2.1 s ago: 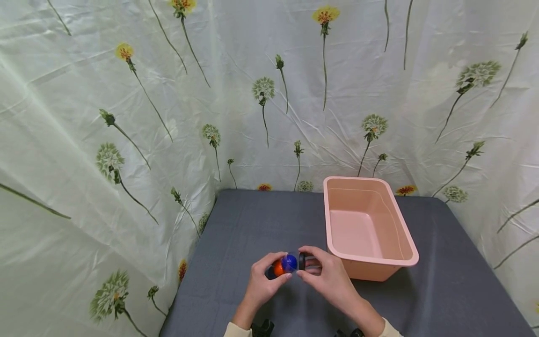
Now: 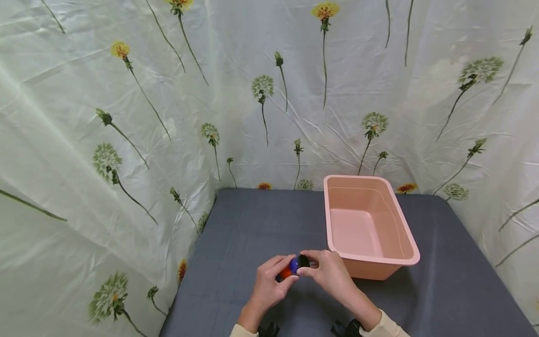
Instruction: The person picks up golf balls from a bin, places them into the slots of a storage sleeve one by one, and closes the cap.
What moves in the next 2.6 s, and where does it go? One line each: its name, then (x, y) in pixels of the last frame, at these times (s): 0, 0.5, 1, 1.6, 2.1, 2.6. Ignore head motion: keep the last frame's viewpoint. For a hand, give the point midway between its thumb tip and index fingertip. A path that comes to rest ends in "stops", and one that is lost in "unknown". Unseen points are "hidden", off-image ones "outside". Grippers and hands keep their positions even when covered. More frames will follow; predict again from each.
clear storage sleeve with blue and orange golf balls: (289, 270) (289, 267) (290, 257) (283, 244) (284, 248) (284, 249)
black round cap: (303, 262) (303, 260) (298, 249) (284, 232) (286, 237) (285, 237)
left hand: (296, 270) (297, 269) (295, 257) (284, 239) (286, 243) (285, 244)
right hand: (296, 265) (296, 263) (305, 255) (328, 260) (334, 261) (342, 254)

